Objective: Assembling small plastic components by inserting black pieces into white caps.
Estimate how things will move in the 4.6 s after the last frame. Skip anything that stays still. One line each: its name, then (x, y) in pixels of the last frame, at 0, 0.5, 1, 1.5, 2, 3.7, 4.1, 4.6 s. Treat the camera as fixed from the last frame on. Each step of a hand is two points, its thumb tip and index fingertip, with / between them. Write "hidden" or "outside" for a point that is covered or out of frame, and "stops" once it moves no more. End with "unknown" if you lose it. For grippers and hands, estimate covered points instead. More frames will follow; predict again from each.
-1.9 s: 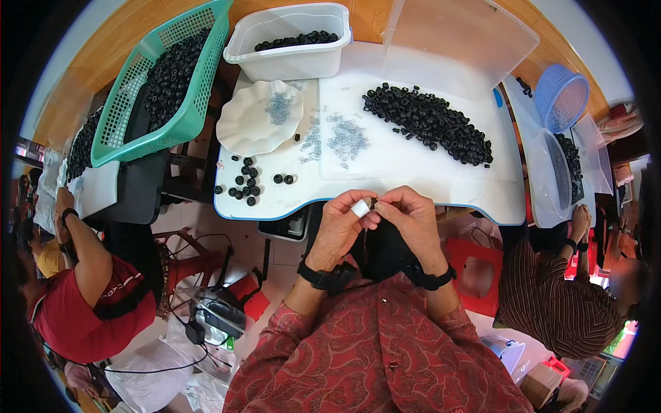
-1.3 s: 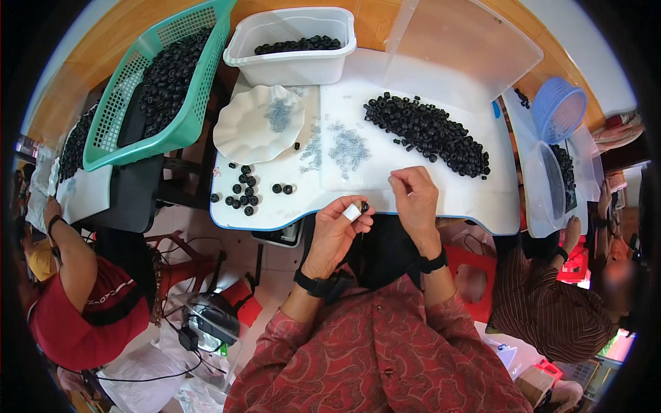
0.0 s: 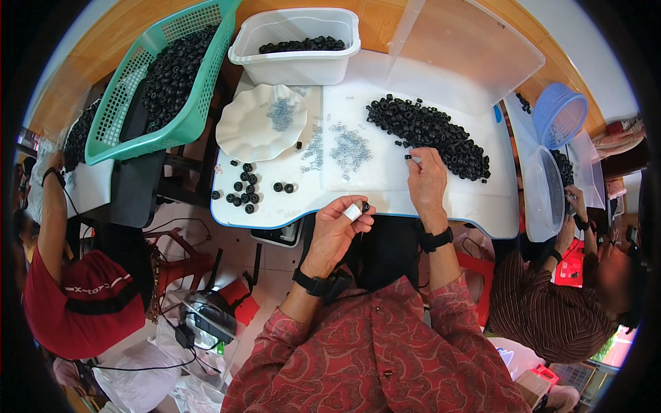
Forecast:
black round plastic cap: (366, 206) (366, 206) (387, 201) (397, 206) (401, 209) (400, 214) stops
small black plastic insert: (408, 157) (409, 176) (410, 202) (418, 219) (423, 223) (411, 222) (408, 223) (407, 227)
left hand: (356, 206)/(364, 197) (357, 205)/(365, 198) (379, 201)/(387, 191) (388, 205)/(397, 196) (390, 208)/(399, 198) (390, 215)/(402, 202) (390, 217)/(399, 204) (390, 219)/(399, 207)
right hand: (413, 161)/(414, 155) (415, 172)/(411, 162) (409, 199)/(408, 190) (413, 211)/(413, 195) (418, 215)/(419, 201) (409, 218)/(412, 208) (408, 219)/(411, 211) (408, 221)/(412, 214)

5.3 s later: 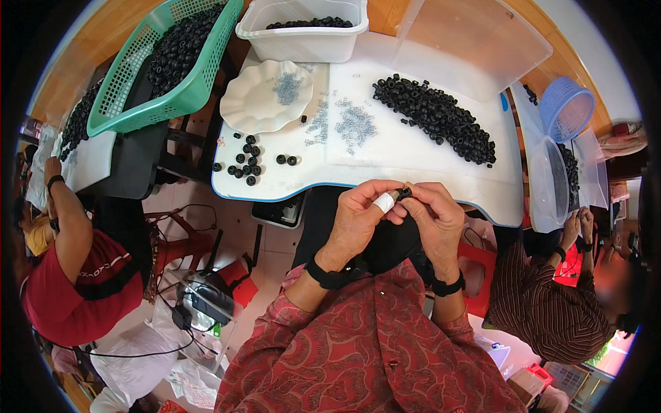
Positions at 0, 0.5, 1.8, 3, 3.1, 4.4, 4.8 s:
black round plastic cap: (402, 193) (400, 193) (397, 192) (395, 202) (395, 203) (387, 199) (388, 202)
small black plastic insert: (408, 192) (410, 191) (404, 192) (398, 202) hidden hidden hidden
left hand: (391, 196)/(401, 185) (390, 193)/(400, 182) (388, 193)/(398, 182) (387, 202)/(396, 194) (388, 202)/(397, 195) (385, 204)/(393, 189) (383, 208)/(392, 192)
right hand: (408, 200)/(410, 188) (411, 198)/(413, 188) (408, 197)/(412, 189) (401, 206)/(404, 200) (399, 208)/(402, 201) (368, 208)/(386, 178) (364, 209)/(381, 183)

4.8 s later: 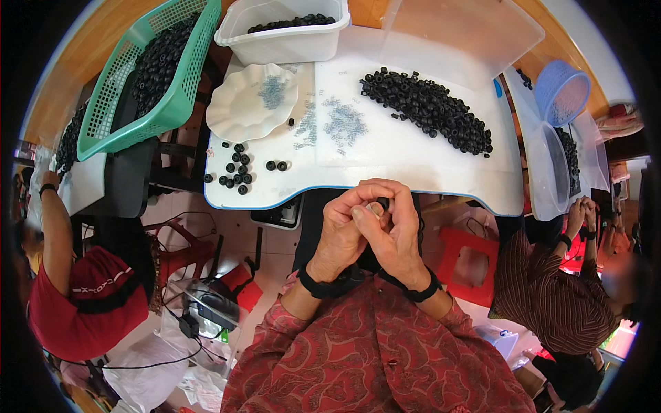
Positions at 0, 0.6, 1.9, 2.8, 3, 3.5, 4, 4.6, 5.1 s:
black round plastic cap: (382, 203) (382, 200) (400, 190) hidden hidden hidden hidden hidden hidden
small black plastic insert: hidden hidden hidden hidden hidden (393, 116) (402, 140) (413, 156) (416, 156)
left hand: (376, 210)/(386, 192) (379, 207)/(386, 190) (394, 195)/(399, 176) (323, 17)/(330, 19) (378, 87)/(382, 86) (387, 119)/(387, 114) (395, 138)/(393, 136) (408, 152)/(411, 139) (410, 105)/(413, 97)
right hand: (358, 213)/(374, 184) (359, 206)/(376, 181) (410, 194)/(414, 194) (410, 162)/(413, 162) unknown

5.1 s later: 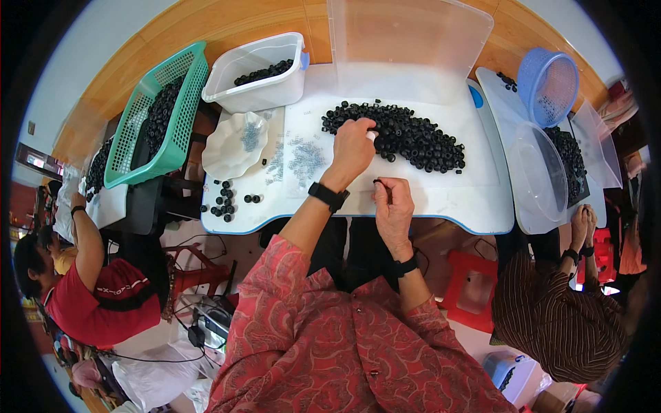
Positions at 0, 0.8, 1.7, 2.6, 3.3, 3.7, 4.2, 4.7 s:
small black plastic insert: (376, 182) (374, 182) (373, 182) hidden hidden hidden (353, 168) (353, 168)
black round plastic cap: hidden (388, 167) (353, 195) (336, 207) (334, 206) (332, 205) stops
left hand: (370, 133)/(373, 125) (373, 137)/(371, 130) (345, 194)/(352, 184) (328, 206)/(336, 198) (323, 205)/(330, 196) (321, 204)/(330, 196) stops
right hand: (380, 185)/(383, 182) (378, 185)/(381, 183) (379, 186)/(379, 180) (346, 176)/(343, 166) (335, 169)/(336, 165) (332, 171)/(334, 168) (345, 190)/(346, 188) (339, 203)/(339, 201)

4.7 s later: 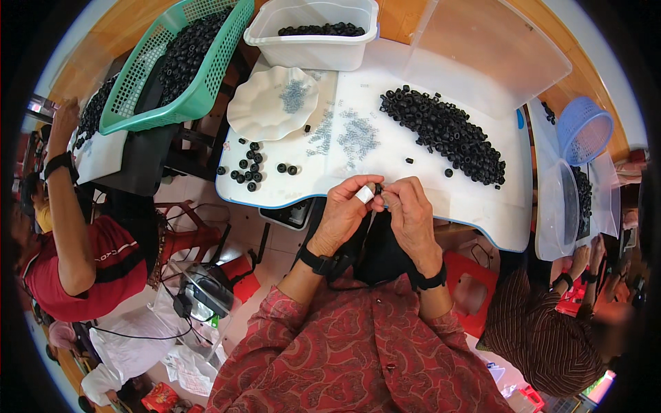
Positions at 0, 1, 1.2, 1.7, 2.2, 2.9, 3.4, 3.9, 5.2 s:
small black plastic insert: (409, 160) (409, 160) (409, 160) (409, 160) (412, 165) (407, 183) (406, 186) stops
black round plastic cap: (377, 189) (386, 197) (389, 199) (394, 189) stops
left hand: (371, 189)/(380, 178) (378, 193)/(390, 187) (384, 196)/(393, 189) (389, 188)/(400, 181) stops
right hand: (389, 194)/(391, 192) (396, 199)/(397, 199) (398, 197)/(401, 199) (422, 174)/(423, 166) (418, 170)/(419, 164) (411, 189)/(410, 178) (411, 190)/(410, 184) (409, 193)/(410, 187) (408, 195)/(410, 189)

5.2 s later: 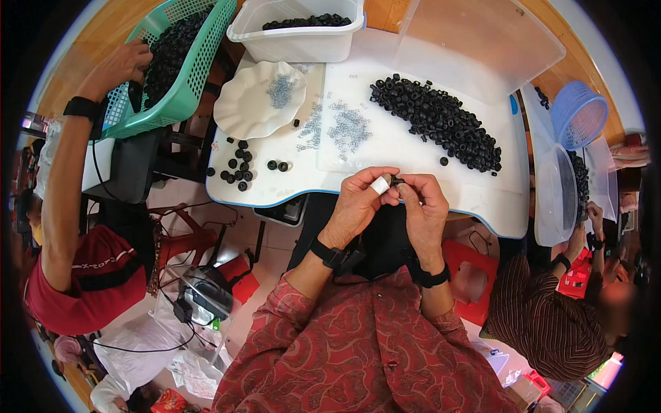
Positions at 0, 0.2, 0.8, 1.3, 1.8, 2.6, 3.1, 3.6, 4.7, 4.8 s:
small black plastic insert: (400, 181) (399, 182) (400, 184) (401, 188) (402, 191) (413, 195) (416, 205) (404, 211) hidden hidden
black round plastic cap: (393, 181) (394, 181) (396, 184) (395, 187) (397, 190) (405, 194) (408, 204) (401, 211) hidden hidden
left hand: (386, 179)/(396, 170) (387, 179)/(397, 170) (388, 183)/(396, 175) (385, 184)/(396, 176) (389, 191)/(397, 182) (398, 199)/(406, 183) (398, 208)/(408, 195) (389, 210)/(401, 203) (397, 216)/(402, 213) (398, 216)/(403, 214)
right hand: (403, 186)/(405, 180) (404, 186)/(406, 181) (405, 189)/(408, 182) (406, 191)/(410, 185) (407, 195)/(411, 189) (414, 199)/(416, 194) (418, 209)/(424, 203) (407, 218)/(414, 211) (399, 225)/(407, 216) (399, 225)/(407, 216)

